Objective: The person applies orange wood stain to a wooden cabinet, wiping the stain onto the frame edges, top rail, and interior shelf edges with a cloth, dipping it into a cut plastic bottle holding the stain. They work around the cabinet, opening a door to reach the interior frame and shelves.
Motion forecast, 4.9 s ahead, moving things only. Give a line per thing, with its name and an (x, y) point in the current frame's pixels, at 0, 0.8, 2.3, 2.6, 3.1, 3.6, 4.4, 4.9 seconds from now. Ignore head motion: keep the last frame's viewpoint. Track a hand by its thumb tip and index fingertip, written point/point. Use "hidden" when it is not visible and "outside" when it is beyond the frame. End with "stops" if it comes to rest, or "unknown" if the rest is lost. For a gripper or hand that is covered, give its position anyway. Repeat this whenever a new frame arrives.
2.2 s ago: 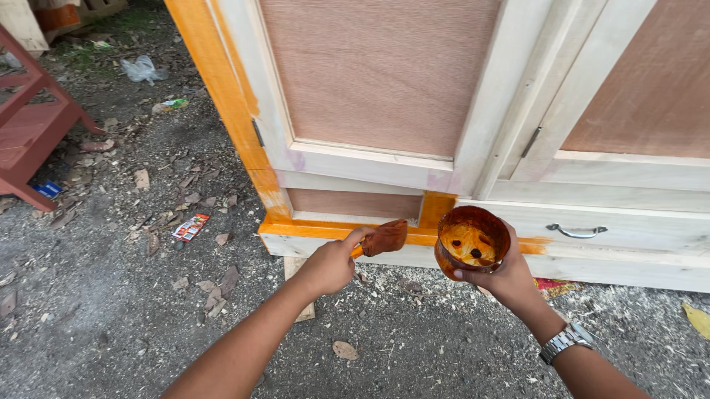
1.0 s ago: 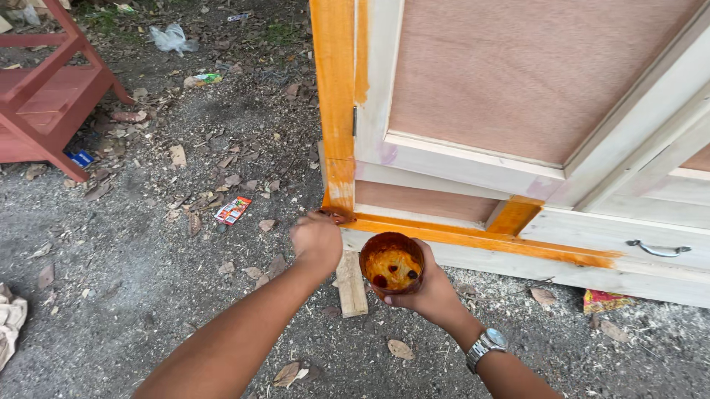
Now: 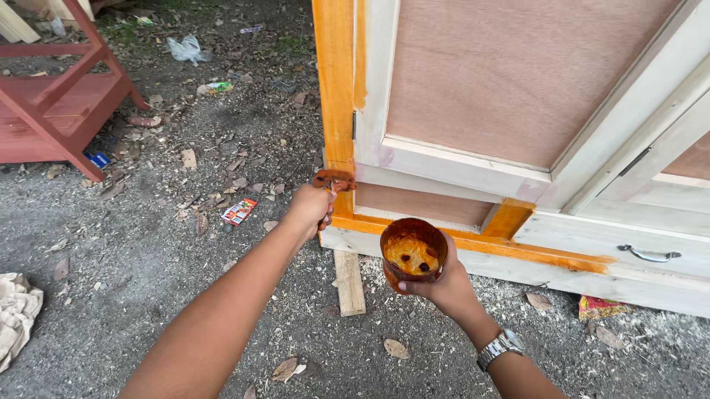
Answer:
cloth-wrapped paintbrush: (333, 186) (328, 155) (337, 194) (329, 153) (330, 214) (333, 230) (328, 154) (326, 78)
cut plastic bottle of orange stain: (413, 255) (409, 230) (421, 227) (423, 228) (426, 229) (417, 227) (430, 199) (431, 181)
left hand: (334, 193)/(331, 201) (327, 180)/(321, 193) (344, 196)/(341, 209) (329, 170)/(326, 188) (330, 228)/(324, 239) (333, 238)/(336, 241) (332, 157)/(346, 157) (331, 80)/(334, 105)
right hand: (400, 287)/(427, 232) (391, 263)/(422, 211) (402, 257)/(434, 211) (405, 256)/(437, 211) (408, 256)/(438, 213) (399, 255)/(429, 211) (411, 235)/(449, 175) (412, 217)/(451, 156)

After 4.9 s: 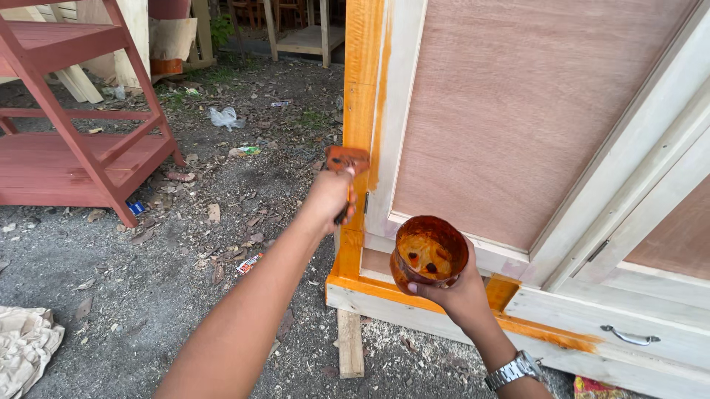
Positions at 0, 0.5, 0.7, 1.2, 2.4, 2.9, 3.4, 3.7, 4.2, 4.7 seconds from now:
cloth-wrapped paintbrush: (347, 167) (348, 237) (346, 258) (345, 213) (336, 223) (370, 168) outside (366, 65) (348, 225) (351, 141)
cut plastic bottle of orange stain: (427, 256) (445, 268) (445, 269) (430, 233) (444, 201) (427, 192) (455, 144) (452, 127) (445, 161) (449, 143)
left hand: (351, 169)/(351, 188) (357, 254)/(356, 266) (352, 259)/(354, 274) (349, 208)/(351, 207) (346, 217)/(341, 225) (373, 162)/(377, 160) outside (356, 100)/(357, 106) (347, 236)/(350, 253) (352, 137)/(361, 137)
right hand: (410, 285)/(444, 236) (427, 298)/(461, 247) (428, 299)/(461, 244) (415, 264)/(443, 214) (427, 233)/(467, 175) (408, 225)/(451, 166) (430, 183)/(485, 119) (426, 167)/(482, 99) (423, 196)/(472, 134) (431, 179)/(468, 116)

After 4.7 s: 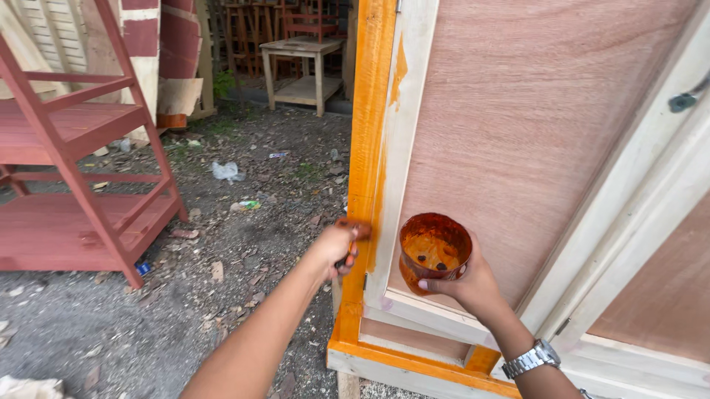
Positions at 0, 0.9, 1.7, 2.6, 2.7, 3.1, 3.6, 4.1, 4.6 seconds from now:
cloth-wrapped paintbrush: (353, 235) (366, 50) outside outside outside (360, 50) (340, 91) outside outside
cut plastic bottle of orange stain: (434, 253) (480, 112) outside outside outside outside outside outside outside
left hand: (354, 232)/(361, 232) (372, 51)/(384, 54) outside outside outside (365, 64)/(356, 92) (355, 91)/(358, 108) outside outside
right hand: (420, 283)/(447, 229) (474, 146)/(493, 89) outside outside outside outside outside outside outside

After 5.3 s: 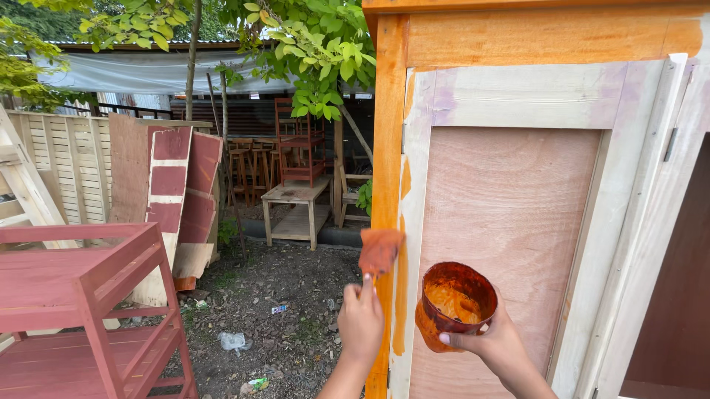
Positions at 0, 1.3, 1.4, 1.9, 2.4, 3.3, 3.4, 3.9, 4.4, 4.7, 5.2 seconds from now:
cloth-wrapped paintbrush: (378, 256) (375, 173) (373, 207) (366, 301) (359, 193) (380, 59) (382, 43) (378, 170) (370, 307) (382, 229) (527, 358)
cut plastic bottle of orange stain: (456, 306) (445, 259) (433, 265) (443, 313) (461, 305) (465, 225) (467, 223) (458, 265) (465, 294) (489, 305) (519, 354)
left hand: (373, 293)/(368, 276) (364, 205)/(373, 193) (365, 240)/(370, 228) (350, 328)/(350, 313) (351, 233)/(336, 211) (377, 87)/(364, 77) (384, 72)/(370, 63) (378, 224)/(373, 200) (359, 334)/(356, 319) (366, 249)/(362, 237) (478, 335)/(466, 337)
right hand: (441, 332)/(470, 285) (435, 277)/(456, 233) (423, 283)/(444, 238) (433, 331)/(454, 285) (450, 321)/(473, 276) (455, 239)/(477, 202) (456, 239)/(477, 201) (448, 284)/(469, 239) (453, 311)/(474, 260) (471, 328)/(504, 272) (500, 398)/(563, 325)

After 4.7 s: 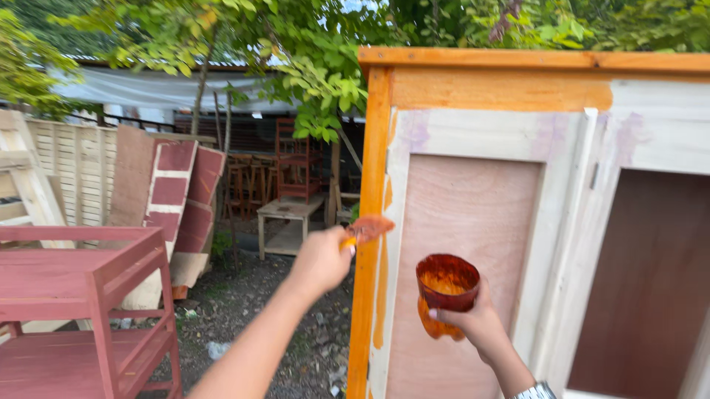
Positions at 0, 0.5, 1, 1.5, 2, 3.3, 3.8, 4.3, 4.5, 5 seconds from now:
cloth-wrapped paintbrush: (365, 231) (453, 310) (511, 398) (561, 377) (563, 245) (558, 114) (535, 123) (405, 127) (395, 134) (472, 180)
cut plastic bottle of orange stain: (447, 295) (465, 329) (505, 392) (546, 367) (573, 290) (574, 231) (558, 227) (548, 217) (542, 200) (570, 222)
left hand: (352, 246)/(349, 237) (422, 295)/(415, 298) outside/(499, 393) (558, 390)/(560, 374) (540, 231)/(531, 229) (561, 102)/(550, 106) (534, 112)/(522, 117) (396, 124)/(387, 129) (386, 128)/(377, 126) (474, 162)/(461, 163)
right hand: (432, 311)/(461, 270) (449, 362)/(498, 307) outside/(517, 353) (529, 397)/(558, 335) (566, 302)/(579, 259) (566, 240)/(585, 206) (553, 236)/(570, 204) (540, 226)/(562, 194) (534, 209)/(556, 177) (562, 235)/(582, 200)

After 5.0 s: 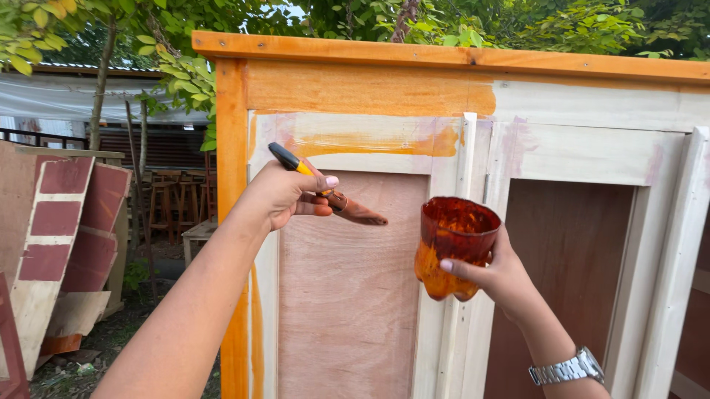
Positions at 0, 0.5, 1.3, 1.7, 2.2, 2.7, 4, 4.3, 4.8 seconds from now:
cloth-wrapped paintbrush: (336, 201) (490, 352) outside outside outside outside outside outside outside
cut plastic bottle of orange stain: (455, 247) (467, 394) outside outside outside outside outside outside outside
left hand: (335, 178)/(322, 179) (529, 361)/(484, 347) outside outside outside outside outside outside outside
right hand: (444, 264)/(470, 218) outside/(489, 342) outside outside outside outside outside outside outside

